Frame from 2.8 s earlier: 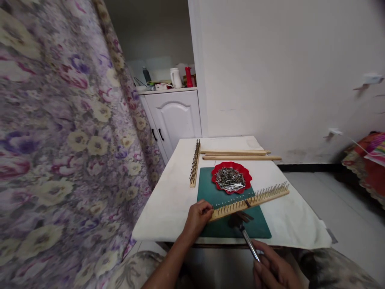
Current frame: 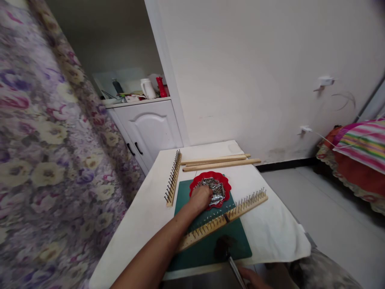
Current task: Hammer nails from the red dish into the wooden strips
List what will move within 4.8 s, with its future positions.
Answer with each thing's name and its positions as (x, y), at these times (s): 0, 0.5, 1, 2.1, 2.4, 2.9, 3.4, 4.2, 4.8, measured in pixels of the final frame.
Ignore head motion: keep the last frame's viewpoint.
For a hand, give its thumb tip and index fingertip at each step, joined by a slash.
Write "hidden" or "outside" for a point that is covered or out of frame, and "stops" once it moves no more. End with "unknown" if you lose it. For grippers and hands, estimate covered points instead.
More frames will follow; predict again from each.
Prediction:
claw hammer with metal shaft: hidden hidden (231, 265) (231, 266) (231, 266) (229, 267) (228, 268) (195, 251) (195, 249)
small steel nail: hidden (200, 192) (174, 239) (190, 237) (189, 238) (189, 237) (188, 239) (191, 241) (192, 242)
left hand: (209, 198)/(210, 201) (199, 197)/(202, 199) (171, 242)/(175, 244) (185, 247)/(187, 254) (183, 247)/(185, 253) (183, 246)/(186, 252) (187, 244)/(190, 247) (190, 244)/(186, 253) (190, 245)/(189, 252)

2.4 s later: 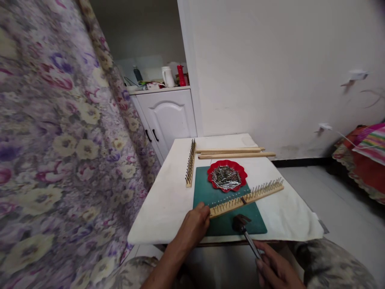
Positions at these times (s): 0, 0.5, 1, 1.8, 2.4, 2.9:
claw hammer with metal shaft: (247, 235) (246, 236) (245, 236) (219, 217) stops
right hand: (257, 257)/(247, 244) (256, 258)/(246, 245) (255, 258)/(245, 245) (225, 232)/(220, 221) stops

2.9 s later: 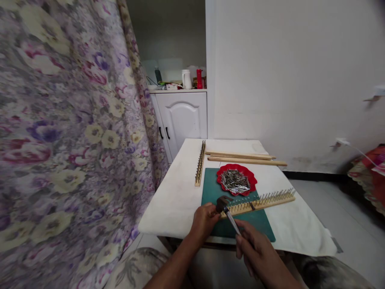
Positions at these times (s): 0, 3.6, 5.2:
claw hammer with metal shaft: (229, 216) (250, 238) hidden
small steel nail: hidden (208, 203) (215, 211)
left hand: (219, 215)/(215, 221) (212, 201)/(209, 202) (215, 210)/(216, 213)
right hand: (236, 233)/(230, 222) (263, 261)/(249, 249) unknown

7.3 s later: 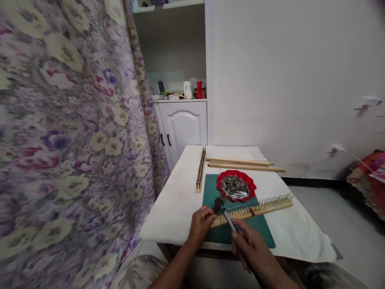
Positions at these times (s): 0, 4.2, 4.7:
claw hammer with metal shaft: (227, 216) (248, 239) (226, 222)
right hand: (231, 230)/(227, 224) (256, 260)/(246, 251) (233, 238)/(226, 229)

